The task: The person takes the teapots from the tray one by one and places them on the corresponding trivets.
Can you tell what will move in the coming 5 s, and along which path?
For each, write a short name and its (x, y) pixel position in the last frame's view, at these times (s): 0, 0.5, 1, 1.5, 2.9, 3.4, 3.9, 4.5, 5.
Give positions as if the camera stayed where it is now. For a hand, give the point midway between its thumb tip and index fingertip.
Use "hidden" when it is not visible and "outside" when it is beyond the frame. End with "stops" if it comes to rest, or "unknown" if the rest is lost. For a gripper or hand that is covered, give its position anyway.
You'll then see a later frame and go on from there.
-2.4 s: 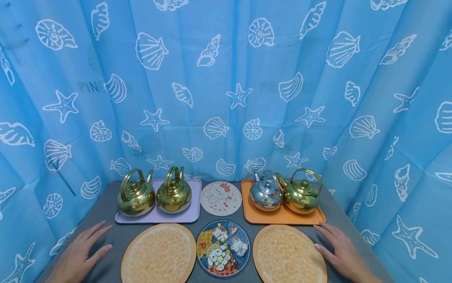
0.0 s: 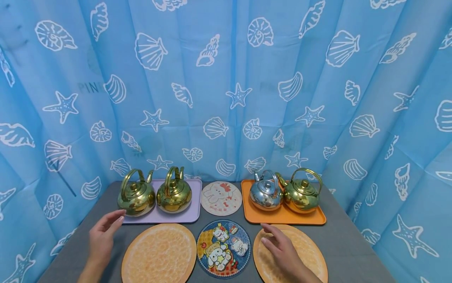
left hand: (126, 212) (125, 207) (121, 197) (119, 190) (125, 180) (129, 180) stops
right hand: (266, 231) (252, 230) (239, 227) (229, 223) (207, 215) (203, 214) stops

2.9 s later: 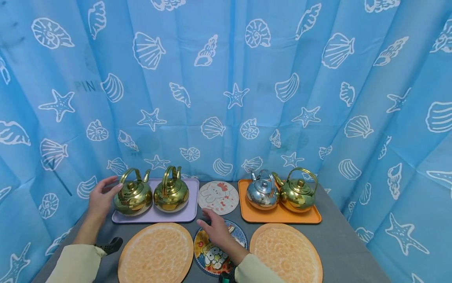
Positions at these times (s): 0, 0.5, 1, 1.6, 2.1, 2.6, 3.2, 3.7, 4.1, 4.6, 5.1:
large gold teapot: (133, 197) (133, 197) (133, 197) (134, 197) (134, 198) (134, 198) (132, 204) (132, 210) (131, 215) (133, 219) (134, 224)
left hand: (122, 179) (126, 179) (129, 179) (127, 180) (128, 181) (126, 181) (124, 186) (124, 192) (124, 197) (124, 202) (125, 207)

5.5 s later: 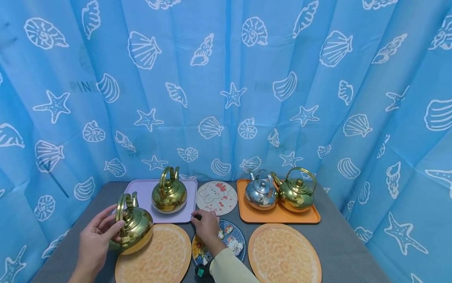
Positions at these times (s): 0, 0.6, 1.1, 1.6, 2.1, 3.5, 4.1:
large gold teapot: (133, 229) (138, 234) (146, 239) (150, 243) (151, 247) stops
left hand: (124, 212) (133, 219) (140, 224) (144, 229) (147, 234) (146, 237) (134, 235)

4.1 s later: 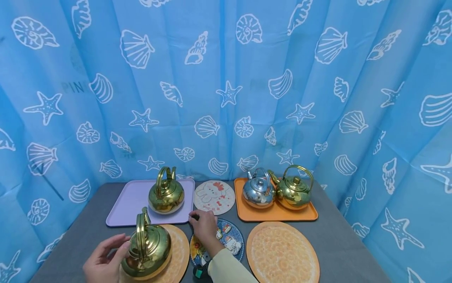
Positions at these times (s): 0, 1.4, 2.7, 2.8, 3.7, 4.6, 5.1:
left hand: (130, 237) (120, 219) (116, 214) (116, 214) (118, 218) unknown
right hand: (193, 216) (193, 215) (193, 216) (194, 216) (193, 217) (189, 210) (180, 200)

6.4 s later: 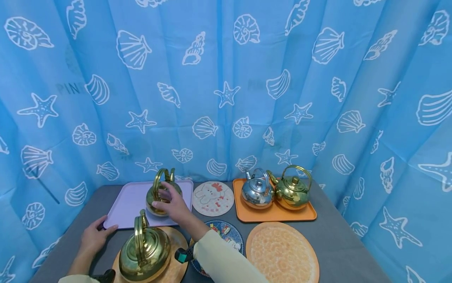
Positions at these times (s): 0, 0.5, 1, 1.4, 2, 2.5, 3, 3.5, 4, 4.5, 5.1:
small gold teapot: (163, 197) (164, 198) (164, 202) (167, 204) (170, 204) (171, 204) (171, 204) (176, 200) (184, 198) (192, 196) (199, 194)
right hand: (162, 191) (160, 186) (164, 186) (166, 187) (173, 185) (175, 185) (176, 186) (182, 183) (191, 179) (198, 178) (205, 175)

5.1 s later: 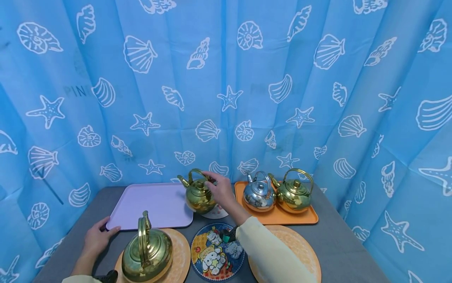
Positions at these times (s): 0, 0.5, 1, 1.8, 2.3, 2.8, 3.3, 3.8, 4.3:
small gold teapot: (201, 196) (206, 194) (210, 194) (213, 194) stops
right hand: (207, 177) (213, 177) (217, 176) (221, 176) (224, 176) (224, 179) (233, 184) (247, 195) (259, 208)

